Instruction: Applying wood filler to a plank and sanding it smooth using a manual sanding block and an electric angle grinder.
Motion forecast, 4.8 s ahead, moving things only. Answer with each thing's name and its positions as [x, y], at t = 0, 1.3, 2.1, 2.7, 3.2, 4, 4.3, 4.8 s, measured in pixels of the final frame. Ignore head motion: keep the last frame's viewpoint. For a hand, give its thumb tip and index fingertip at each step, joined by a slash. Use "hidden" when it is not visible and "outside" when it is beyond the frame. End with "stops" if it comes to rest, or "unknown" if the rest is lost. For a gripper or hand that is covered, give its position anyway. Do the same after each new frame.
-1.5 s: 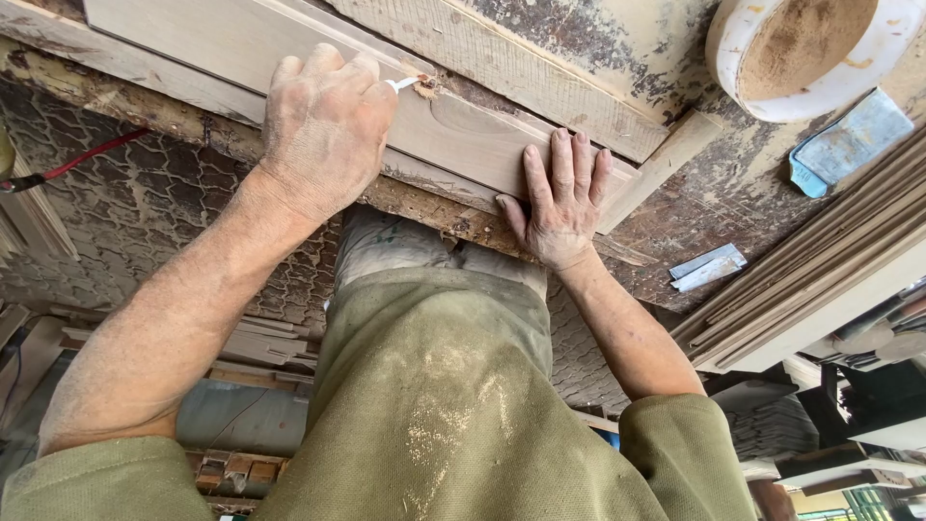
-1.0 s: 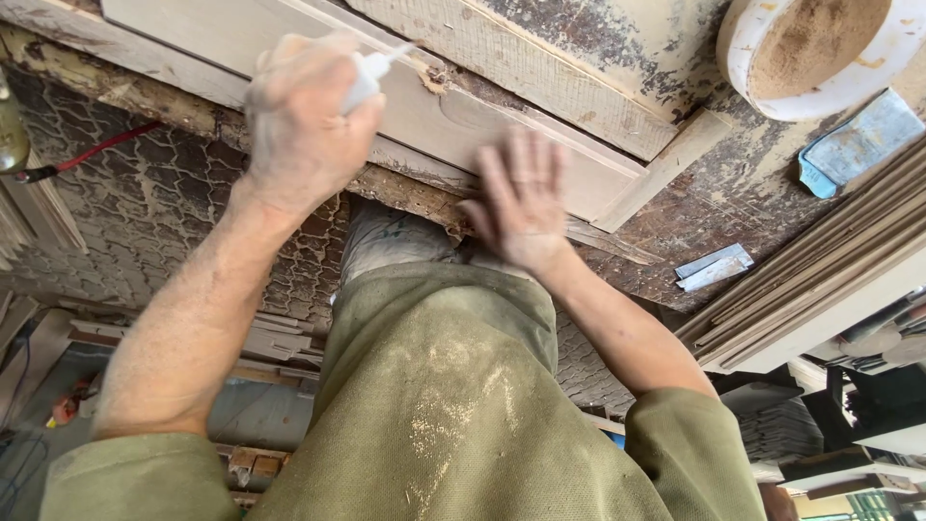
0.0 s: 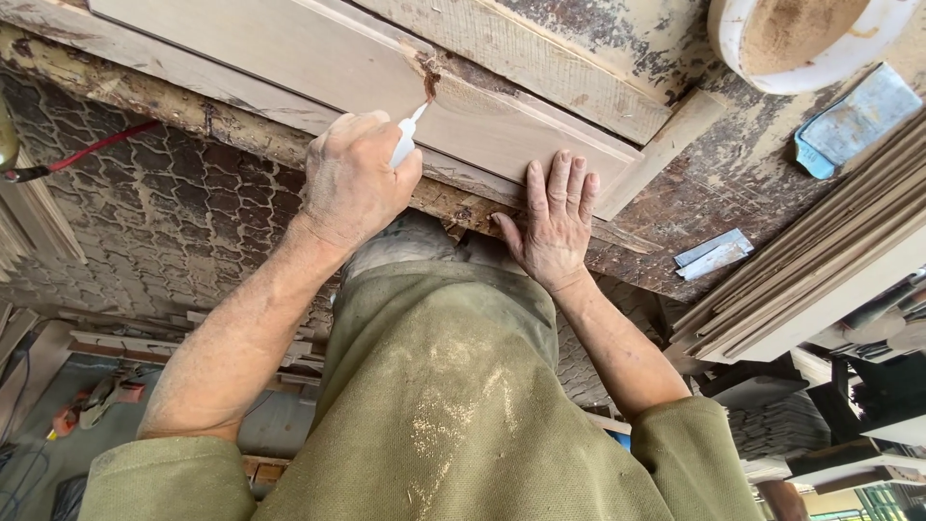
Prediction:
small white glue bottle: [401, 142] [340, 155] [290, 112] outside outside outside [347, 90] [398, 110]
folded blue sandpaper sheet: [857, 119] [857, 119] [877, 95] [609, 135] [353, 39] [305, 5] [574, 145] [588, 147]
left hand: [407, 148]/[386, 163] [358, 151]/[350, 149] [301, 97]/[296, 100] outside outside outside [357, 79]/[342, 104] [417, 109]/[387, 128]
right hand: [492, 215]/[531, 162] [453, 105]/[455, 64] [802, 126]/[868, 76] [601, 166]/[606, 138] [409, 99]/[366, 61] [358, 77]/[325, 35] [561, 179]/[575, 148] [568, 189]/[574, 150]

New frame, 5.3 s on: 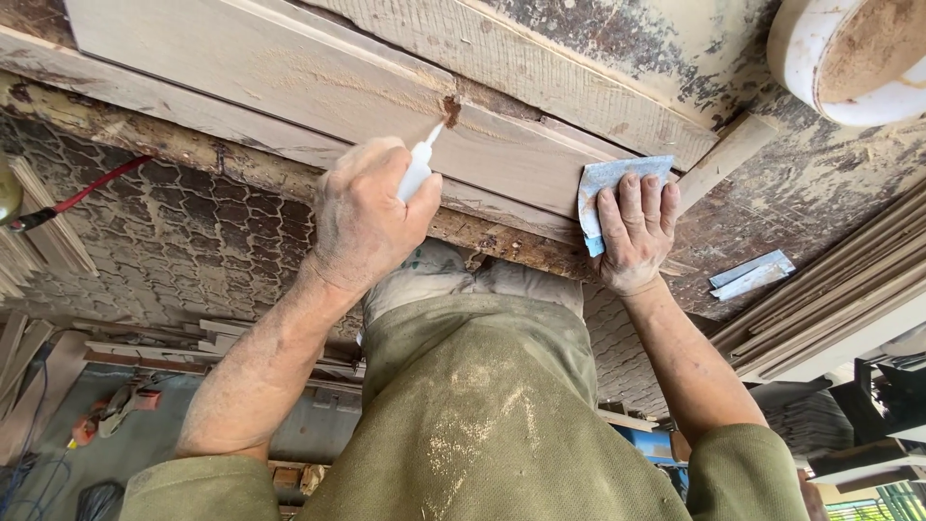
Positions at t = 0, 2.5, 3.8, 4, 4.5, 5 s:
small white glue bottle: [415, 171] hidden hidden hidden [382, 155] [408, 155]
folded blue sandpaper sheet: [619, 194] [450, 97] [521, 150] [298, 46] [649, 172] [664, 169]
right hand: [596, 222]/[598, 185] [461, 123]/[451, 103] [541, 194]/[508, 152] [359, 119]/[316, 72] [617, 202]/[624, 161] [625, 196]/[628, 156]

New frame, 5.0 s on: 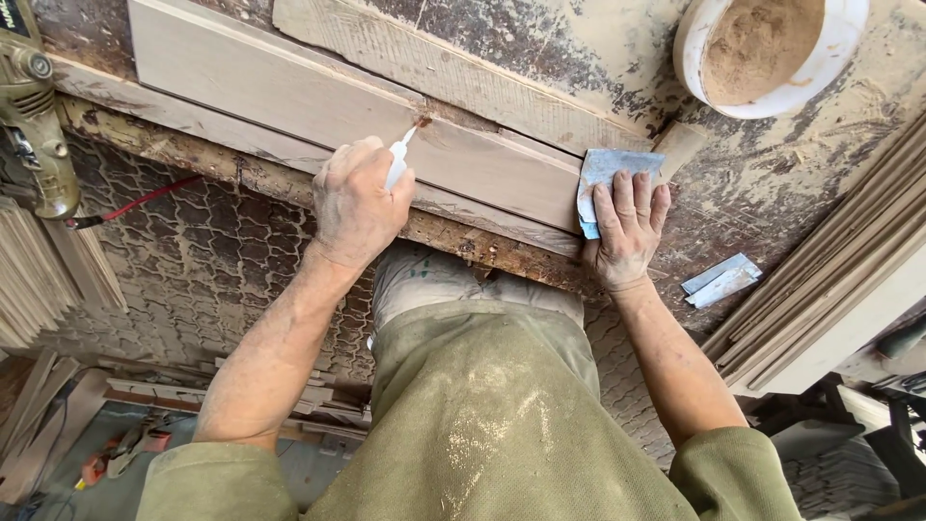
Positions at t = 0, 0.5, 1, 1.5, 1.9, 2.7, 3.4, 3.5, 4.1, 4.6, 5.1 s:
small white glue bottle: [395, 165] [394, 126] [521, 267] [688, 269] [729, 234] stops
folded blue sandpaper sheet: [618, 184] [618, 180] [753, 237] [790, 247] stops
angle grinder with yellow sanding disc: [20, 58] [20, 58] [20, 58] [20, 58] [20, 58] outside [179, 364] [148, 333] [196, 201] [282, 220] [335, 229]
left hand: [398, 163]/[387, 179] [380, 136]/[382, 149] [527, 266]/[529, 243] [582, 289]/[589, 264] [33, 77]/outside outside/[67, 303] [236, 297]/[198, 270] [236, 281]/[179, 246] [269, 210]/[179, 157] [327, 227]/[253, 170] [359, 234]/[279, 180]
right hand: [596, 216]/[593, 179] [598, 210]/[595, 176] [696, 262]/[733, 227] [654, 259]/[697, 243] [668, 262]/[697, 259] [225, 436]/[234, 361] [338, 372]/[333, 299] [363, 334]/[359, 270] [544, 194]/[582, 145] [597, 257]/[623, 234] [609, 275]/[633, 257]

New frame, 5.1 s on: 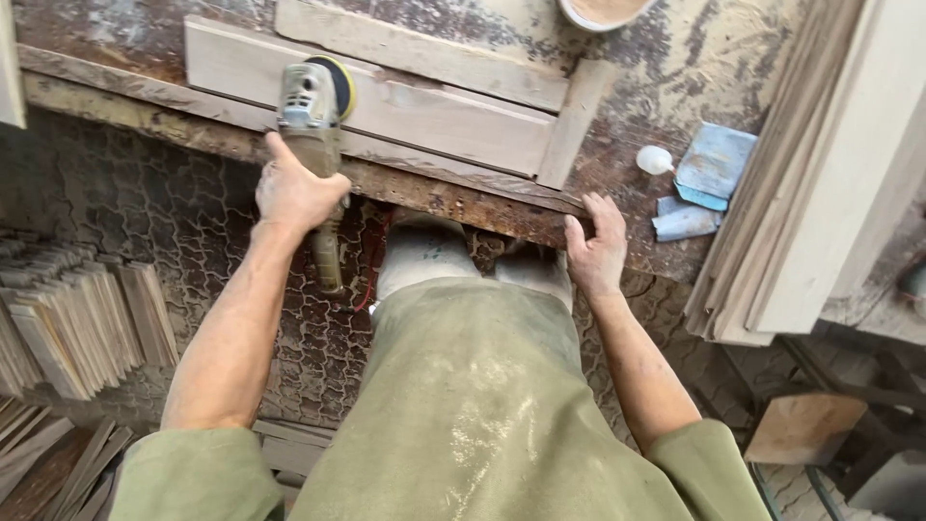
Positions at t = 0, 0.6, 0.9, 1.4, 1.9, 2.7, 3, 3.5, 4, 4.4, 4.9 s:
angle grinder with yellow sanding disc: [311, 145] [423, 162] [340, 149] [383, 173] [437, 164] [246, 140] [456, 168] [350, 161] [277, 133] [498, 199] [211, 158]
left hand: [343, 180]/[286, 140] [413, 205]/[381, 157] [338, 184]/[288, 141] [372, 205]/[329, 160] [433, 208]/[400, 155] [247, 175]/[185, 139] [431, 214]/[407, 160] [334, 202]/[288, 156] [278, 172]/[223, 141] [458, 235]/[449, 187] [218, 194]/[152, 168]
right hand: [568, 219]/[584, 197] [571, 168]/[600, 143] [557, 147]/[622, 114] [549, 144]/[615, 106] [590, 139]/[609, 109] [548, 131]/[619, 92] [556, 116]/[628, 77] [547, 127]/[627, 79] [546, 118]/[636, 75] [541, 120]/[626, 73] [549, 120]/[632, 69]

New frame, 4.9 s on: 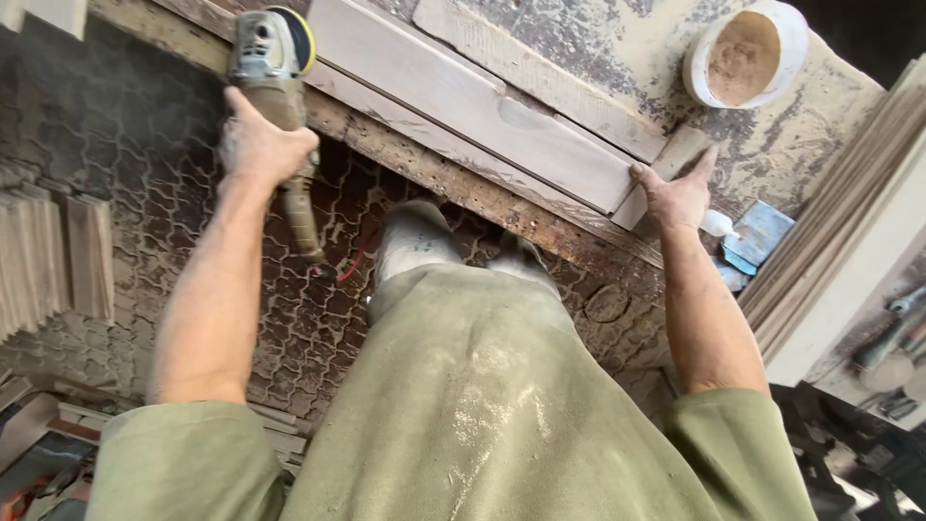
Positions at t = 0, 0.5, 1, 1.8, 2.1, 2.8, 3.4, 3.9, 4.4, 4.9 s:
pale wooden plank with a knot: [475, 110] [475, 110] [475, 110] [475, 110] [475, 110] [459, 111] [466, 130] [472, 117] [480, 124] [447, 94]
angle grinder with yellow sanding disc: [272, 101] [550, 220] [353, 142] [478, 200] [280, 109] [378, 208] [428, 180] [442, 213] [422, 154] [380, 125]
left hand: [311, 147]/[244, 99] [520, 246]/[521, 201] [365, 177]/[320, 124] [463, 234]/[448, 189] [314, 153]/[255, 111] [407, 240]/[359, 210] [444, 215]/[408, 187] [459, 238]/[422, 207] [432, 185]/[400, 148] [399, 162]/[350, 123]
right hand: [631, 167]/[713, 147] [629, 154]/[712, 133] [622, 158]/[705, 134] [624, 157]/[707, 132] [599, 169]/[638, 138] [566, 197]/[568, 185] [559, 184]/[554, 177] [568, 174]/[571, 141] [572, 168]/[567, 132] [576, 170]/[578, 136]

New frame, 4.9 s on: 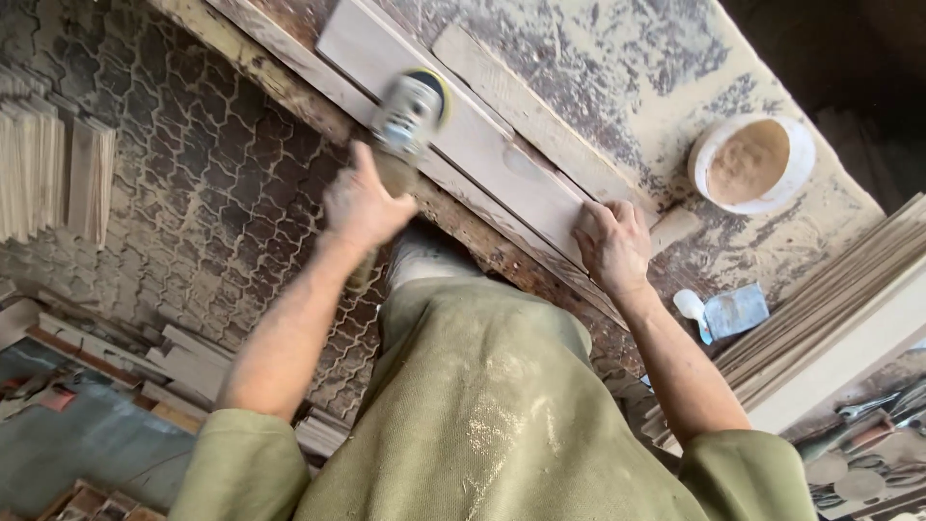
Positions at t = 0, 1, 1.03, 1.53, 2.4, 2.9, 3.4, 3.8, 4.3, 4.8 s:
pale wooden plank with a knot: [466, 130] [499, 153] [482, 150] outside hidden hidden hidden hidden hidden hidden
angle grinder with yellow sanding disc: [394, 156] [114, 191] [121, 194] [106, 238] [197, 174] [233, 205] [226, 222] [252, 231] [189, 235] [125, 187]
pale wooden plank with a brown streak: hidden hidden hidden hidden [829, 311] [802, 343] [743, 244] [686, 192] [636, 238] [445, 92]
left hand: [407, 198]/[362, 147] [132, 207]/[125, 165] [135, 210]/[129, 171] [133, 261]/[105, 217] [216, 192]/[254, 158] [257, 240]/[285, 198] [252, 244]/[252, 183] [274, 242]/[275, 180] [215, 253]/[236, 206] [159, 211]/[166, 169]
right hand: [576, 234]/[585, 205] [512, 175]/[539, 175] [495, 167]/[527, 168] outside [712, 340]/[771, 361] [715, 376]/[773, 385] [727, 315]/[801, 316] [727, 219]/[733, 153] [663, 256]/[655, 209] [496, 131]/[494, 92]

